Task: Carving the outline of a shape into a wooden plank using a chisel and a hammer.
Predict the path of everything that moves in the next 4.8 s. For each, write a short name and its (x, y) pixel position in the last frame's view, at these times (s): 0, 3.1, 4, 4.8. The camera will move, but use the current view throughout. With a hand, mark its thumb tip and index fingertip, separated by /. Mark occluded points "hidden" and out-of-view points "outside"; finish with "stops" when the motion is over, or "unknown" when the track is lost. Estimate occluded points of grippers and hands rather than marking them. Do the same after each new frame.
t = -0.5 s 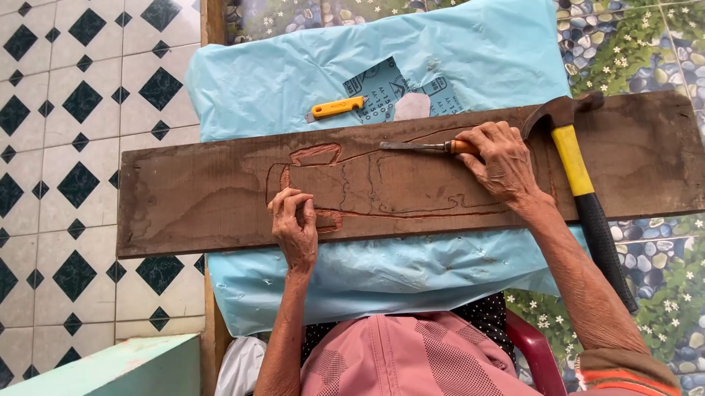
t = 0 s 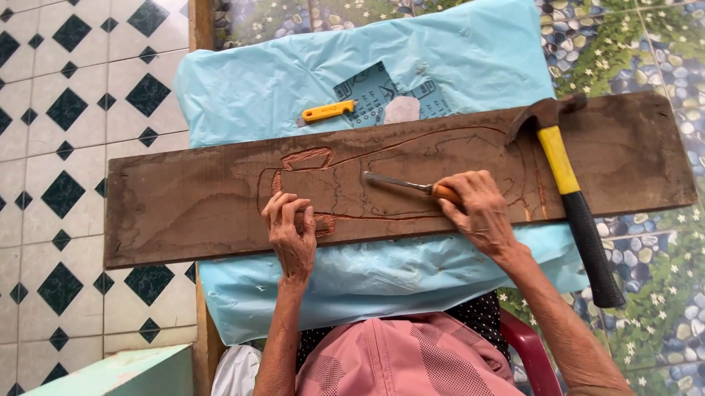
wooden-handled chisel: (419, 187) (367, 210) (476, 160) (517, 135)
yellow and black claw hammer: (569, 189) (569, 189) (595, 214) (635, 210)
left hand: (309, 207)/(307, 204) (132, 244)/(98, 253) (525, 169)/(534, 140) (571, 128)/(570, 104)
right hand: (442, 202)/(441, 185) (660, 203)/(670, 189) (558, 212)/(569, 191) (609, 260)/(624, 241)

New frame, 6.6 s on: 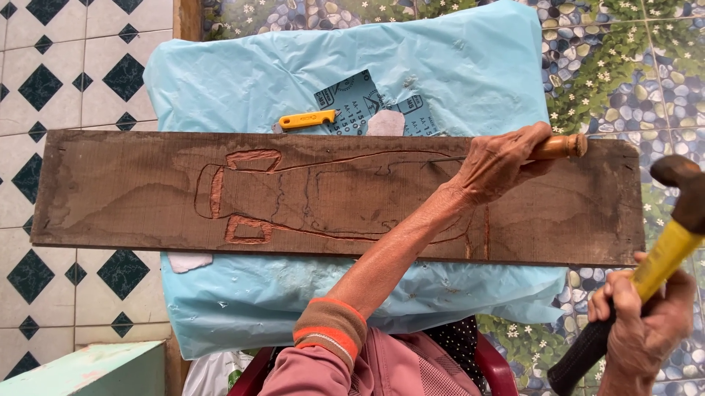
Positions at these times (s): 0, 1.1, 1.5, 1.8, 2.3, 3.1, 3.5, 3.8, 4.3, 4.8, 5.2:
wooden-handled chisel: (512, 152) (496, 149) (497, 149) (506, 155) (506, 144) (506, 143) (504, 144) (499, 142) (500, 146) (497, 138) (493, 138)
yellow and black claw hammer: (643, 280) (597, 255) (610, 231) (599, 230) (583, 240) (589, 230) (589, 235) (578, 231) (602, 227) (596, 221) (572, 226)
left hand: (548, 153)/(541, 143) (533, 154)/(522, 149) (535, 154)/(522, 148) (543, 164)/(530, 148) (542, 150)/(527, 141) (538, 149)/(527, 135) (536, 150)/(523, 138) (533, 151)/(522, 138) (536, 152)/(522, 139) (532, 147)/(521, 131) (526, 144)/(514, 133)
right hand: (615, 276)/(640, 260) (617, 243)/(602, 210) (605, 226)/(624, 200) (590, 226)/(602, 196) (579, 225)/(571, 214) (583, 219)/(584, 192) (581, 222)/(576, 203) (578, 220)/(584, 190) (595, 219)/(599, 193) (581, 223)/(572, 221) (572, 213)/(583, 182)

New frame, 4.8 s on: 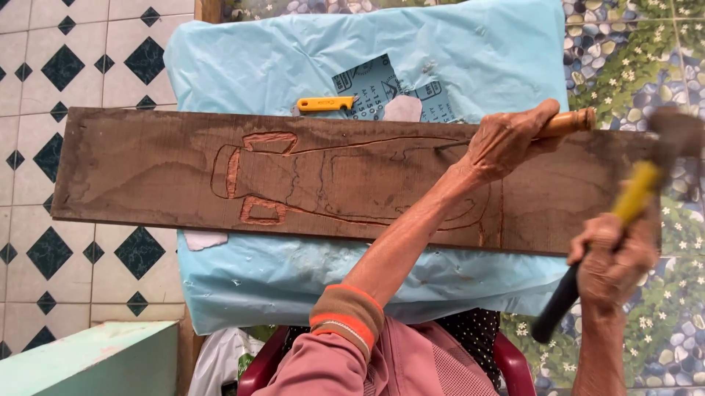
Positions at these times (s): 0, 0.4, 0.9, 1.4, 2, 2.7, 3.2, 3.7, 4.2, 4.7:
wooden-handled chisel: (518, 132) (514, 132) (510, 134) (509, 130) (510, 137) (509, 133) (504, 134) (502, 131) (502, 129) (496, 130)
yellow and black claw hammer: (620, 218) (594, 223) (602, 218) (591, 221) (598, 227) (602, 219) (585, 227) (612, 216) (571, 218) (583, 221)
left hand: (556, 139)/(546, 122) (551, 136)/(539, 123) (548, 136)/(536, 124) (547, 133)/(536, 118) (544, 144)/(536, 130) (540, 139)/(536, 123) (536, 137)/(529, 126) (538, 129)/(533, 114) (535, 128)/(524, 116) (532, 125)/(518, 116)
right hand: (606, 216)/(596, 215) (597, 206)/(610, 175) (599, 200)/(597, 177) (589, 207)/(597, 174) (582, 223)/(599, 188) (587, 223)/(583, 213) (580, 210)/(592, 182) (604, 208)/(610, 177) (576, 205)/(590, 171) (577, 200)/(577, 174)

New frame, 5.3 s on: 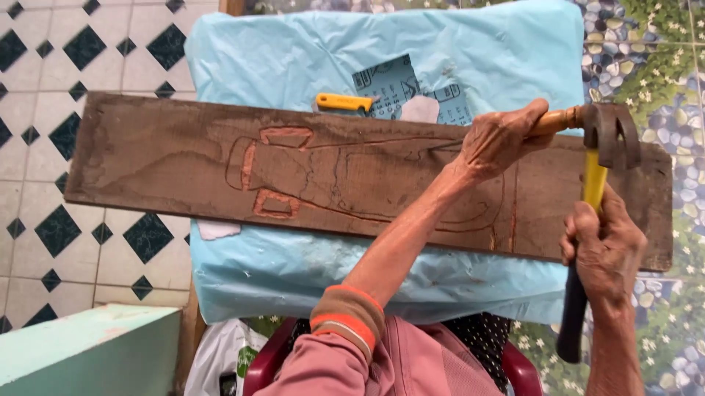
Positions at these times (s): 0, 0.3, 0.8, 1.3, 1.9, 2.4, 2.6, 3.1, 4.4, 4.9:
wooden-handled chisel: (509, 132) (508, 126) (506, 125) (507, 124) (504, 125) (499, 126) (501, 125) (471, 92) (403, 185) (400, 184)
yellow and black claw hammer: (587, 220) (580, 214) (602, 208) (592, 206) (614, 194) (580, 211) (607, 206) (584, 238) (585, 261) (586, 264)
left hand: (548, 129)/(537, 118) (546, 128)/(535, 113) (541, 117)/(530, 110) (541, 128)/(534, 110) (534, 115)/(529, 105) (539, 124)/(529, 112) (535, 123)/(527, 111) (500, 77)/(484, 69) (436, 199)/(428, 191) (435, 200)/(427, 191)
right hand: (584, 203)/(585, 180) (585, 197)/(586, 170) (598, 192)/(602, 165) (588, 191)/(589, 167) (605, 185)/(606, 162) (582, 191)/(578, 174) (603, 187)/(600, 165) (577, 216)/(582, 190) (618, 306)/(634, 291) (512, 293)/(524, 275)

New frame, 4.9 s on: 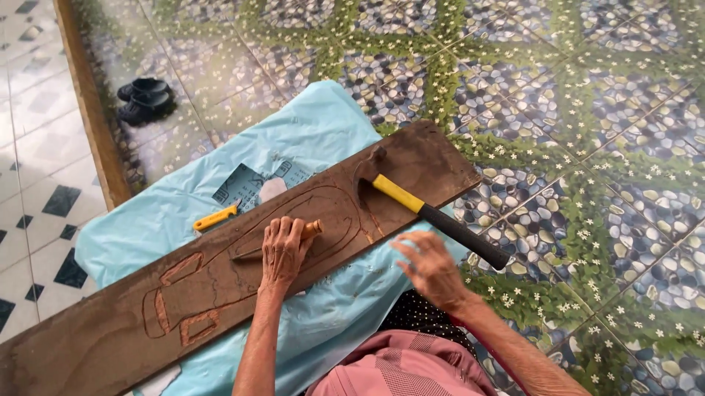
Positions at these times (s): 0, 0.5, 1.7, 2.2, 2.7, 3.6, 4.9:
yellow and black claw hammer: (424, 210) (424, 210) (424, 209) (425, 209) (417, 205) (412, 202) (412, 202)
left hand: (312, 236)/(300, 234) (313, 231)/(300, 228) (309, 236)/(298, 233) (311, 234)/(300, 231) (310, 236)/(298, 231) (309, 229)/(298, 225) (296, 219)/(292, 223)
right hand: (397, 261)/(391, 243) (384, 285)/(374, 260) (418, 215)/(419, 193) (411, 211)/(413, 193) (409, 208)/(411, 191) (357, 251)/(349, 237) (362, 241)/(350, 227)

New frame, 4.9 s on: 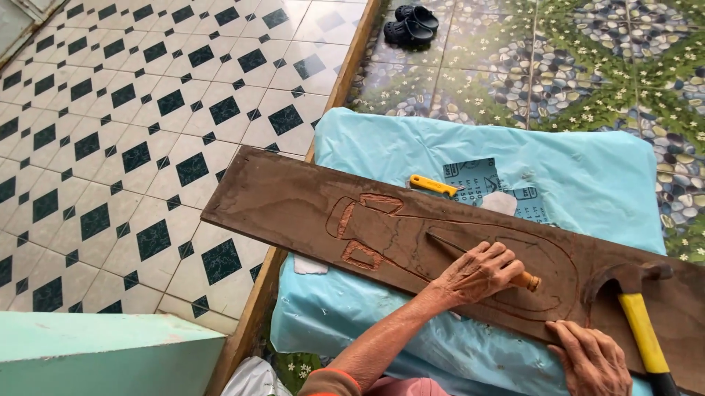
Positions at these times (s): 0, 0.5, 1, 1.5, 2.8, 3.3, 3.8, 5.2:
wooden-handled chisel: (485, 260) (506, 281) (609, 269) (619, 257) stops
left hand: (517, 268)/(513, 269) (537, 294)/(539, 296) (658, 285)/(655, 266) (667, 270)/(657, 253) (650, 254)/(646, 252) (650, 254)/(650, 251) (652, 254)/(650, 252) (646, 251)/(648, 249)
right hand: (554, 341)/(556, 319) (644, 352)/(667, 339) (632, 347)/(652, 336) stops

